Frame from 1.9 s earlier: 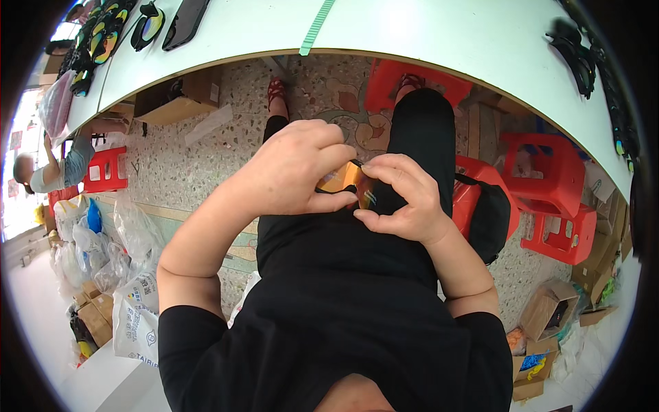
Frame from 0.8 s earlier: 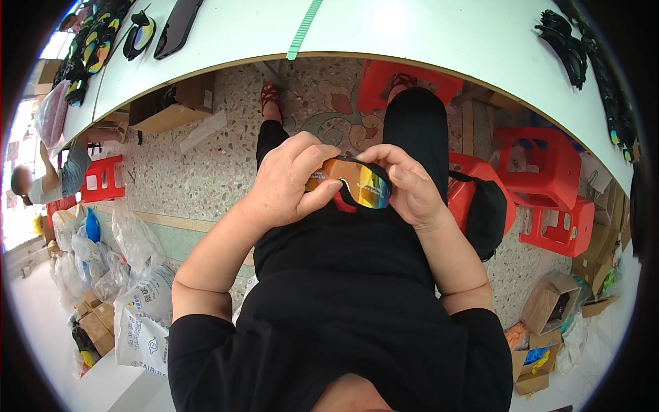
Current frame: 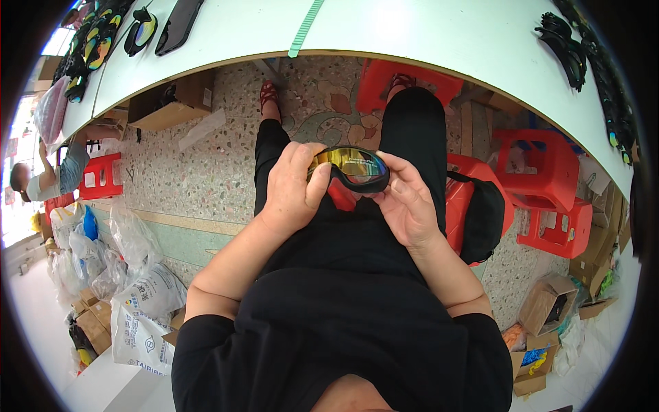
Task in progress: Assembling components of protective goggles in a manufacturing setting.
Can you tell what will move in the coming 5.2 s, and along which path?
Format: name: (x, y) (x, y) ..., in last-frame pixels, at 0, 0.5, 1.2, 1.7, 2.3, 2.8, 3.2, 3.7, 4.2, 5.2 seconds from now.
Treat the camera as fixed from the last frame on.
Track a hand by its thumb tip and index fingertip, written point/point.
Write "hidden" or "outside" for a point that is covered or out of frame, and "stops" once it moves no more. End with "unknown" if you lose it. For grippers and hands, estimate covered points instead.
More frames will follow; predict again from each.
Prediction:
black goggles with mirrored rainbow lens: (344, 168) (348, 155) (356, 147) (371, 165) (376, 167) (375, 164) (372, 182) (370, 179) (364, 173) (309, 156)
left hand: (328, 169)/(322, 150) (343, 164)/(326, 139) (359, 159)/(336, 136) (376, 184)/(352, 151) (385, 192)/(355, 152) (374, 182)/(351, 146) (363, 191)/(358, 163) (365, 193)/(360, 160) (329, 144)/(337, 140) (316, 152)/(324, 140)
right hand: (398, 177)/(378, 154) (393, 174)/(380, 142) (394, 179)/(386, 149) (385, 178)/(384, 171) (376, 178)/(381, 163) (373, 181)/(373, 173) (381, 210)/(386, 160) (372, 202)/(380, 161) (367, 194)/(384, 162) (321, 186)/(326, 148)

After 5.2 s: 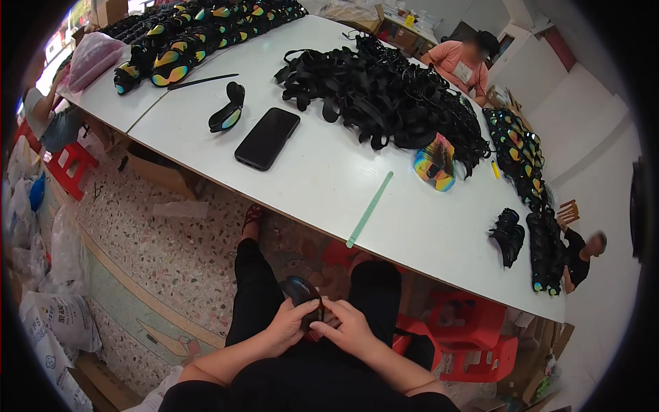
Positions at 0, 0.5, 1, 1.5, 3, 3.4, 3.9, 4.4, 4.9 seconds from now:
black goggles with mirrored rainbow lens: (307, 302) (276, 297) (268, 282) (278, 302) (314, 299) (341, 302) (357, 305) (355, 309) (350, 308)
thin black goggle rim: hidden hidden hidden (400, 143) (361, 300) (371, 301) (373, 313) (365, 322) (359, 310)
left hand: (313, 301)/(318, 292) (290, 305)/(293, 297) (279, 288)/(284, 281) (287, 306)/(293, 300) (311, 310)/(338, 295) (353, 311)/(363, 296) (369, 326)/(373, 307) (361, 330)/(366, 316) (362, 317)/(364, 296)
right hand: (314, 327)/(323, 300) (387, 89)/(389, 65) (403, 90)/(401, 89) (405, 143)/(395, 126) (386, 302)/(380, 299) (369, 317)/(375, 306) (378, 313)/(379, 302) (368, 325)/(370, 313) (369, 330)/(366, 327)

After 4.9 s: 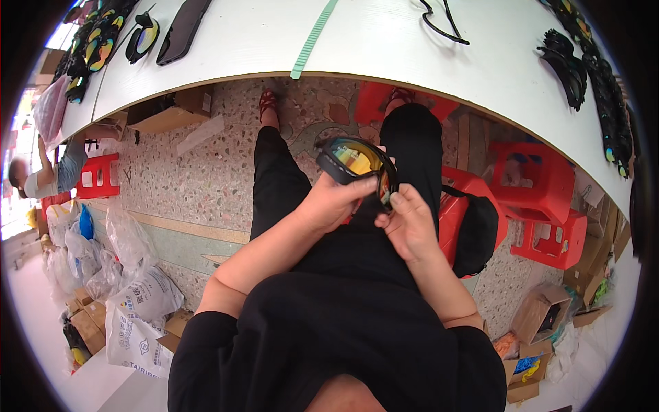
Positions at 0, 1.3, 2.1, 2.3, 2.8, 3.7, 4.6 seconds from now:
black goggles with mirrored rainbow lens: (360, 167) (398, 206) (399, 208) (399, 207) (401, 213) (406, 201) (393, 190)
thin black goggle rim: (375, 168) (402, 208) (401, 210) (401, 210) (404, 215) hidden hidden
left hand: (374, 178)/(378, 148) (401, 197)/(401, 174) (394, 191)/(396, 185) (394, 189)/(390, 188) (402, 192)/(396, 195) (393, 210)/(384, 203) (374, 165)/(371, 162)
right hand: (396, 195)/(392, 192) (414, 207)/(419, 196) (408, 202)/(410, 185) (410, 201)/(412, 187) (420, 195)/(423, 198) (411, 219)/(423, 207) (378, 216)/(417, 184)

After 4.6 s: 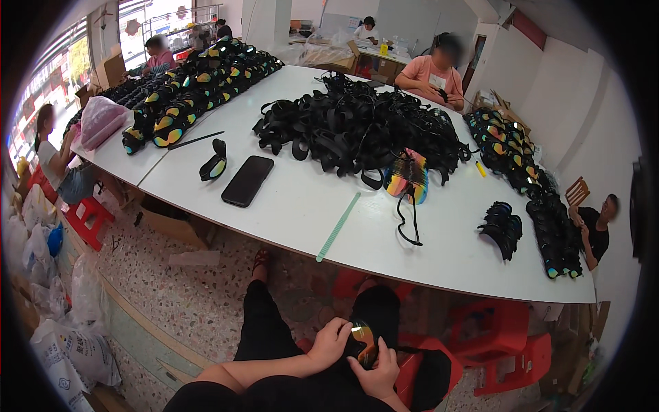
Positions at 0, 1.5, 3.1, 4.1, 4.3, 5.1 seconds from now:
black goggles with mirrored rainbow lens: (361, 344) (381, 359) (366, 350) (361, 354) stops
left hand: (349, 326)/(347, 324) (379, 355)/(377, 354) (357, 339)/(357, 340) (352, 351)/(350, 347) (351, 350)/(348, 346) (350, 349)/(346, 342)
right hand: (348, 362)/(380, 340) (384, 358)/(384, 353) (365, 354)/(377, 335) (361, 352)/(370, 336) stops

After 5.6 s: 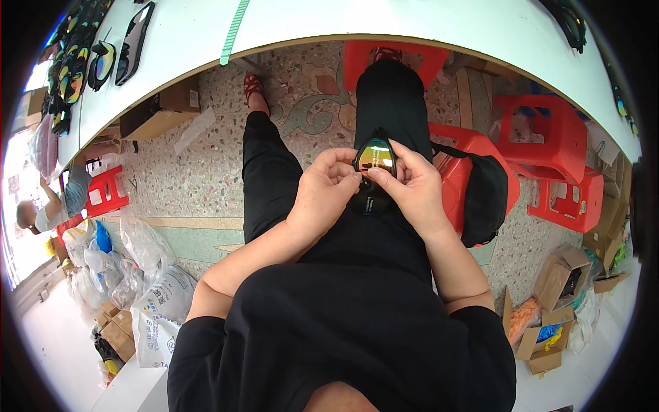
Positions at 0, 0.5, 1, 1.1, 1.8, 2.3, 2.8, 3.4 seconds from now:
black goggles with mirrored rainbow lens: (375, 174) (374, 173) (373, 176) (373, 175) (371, 176) (364, 197) (362, 191) (370, 208)
thin black goggle rim: (374, 176) (373, 176) (372, 178) (372, 177) (370, 181) (365, 198) (363, 192) (370, 209)
left hand: (358, 174)/(354, 156) (361, 180)/(356, 158) (359, 184)/(354, 163) (359, 185)/(353, 165) (354, 191)/(340, 159) (357, 207)/(365, 163) (357, 201)/(349, 173) (361, 222)/(358, 186)
right hand: (371, 173)/(386, 141) (370, 176)/(383, 143) (369, 178)/(383, 145) (369, 177)/(382, 145) (369, 178)/(363, 141) (375, 177)/(375, 159) (379, 211)/(381, 196) (375, 229)/(380, 190)

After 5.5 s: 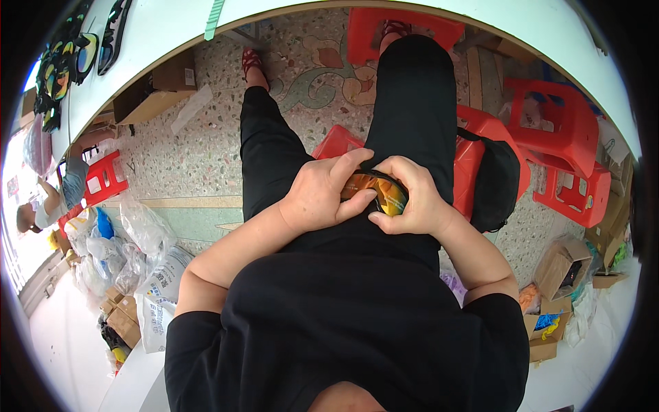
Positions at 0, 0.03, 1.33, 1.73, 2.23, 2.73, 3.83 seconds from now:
black goggles with mirrored rainbow lens: (374, 191) (374, 190) (362, 205) (363, 198) (368, 180) (368, 171) hidden
thin black goggle rim: (375, 190) (375, 189) (363, 205) (363, 199) (368, 181) (368, 169) hidden
left hand: (370, 190)/(368, 169) (370, 188)/(367, 167) (348, 232)/(352, 177) (350, 219)/(349, 174) (358, 189)/(353, 157) (346, 165)/(340, 149) (358, 160)/(356, 149)
right hand: (372, 217)/(379, 178) (372, 217)/(379, 178) (384, 230)/(385, 177) (372, 219)/(381, 175) (373, 187)/(385, 155) (390, 194)/(398, 166) unknown

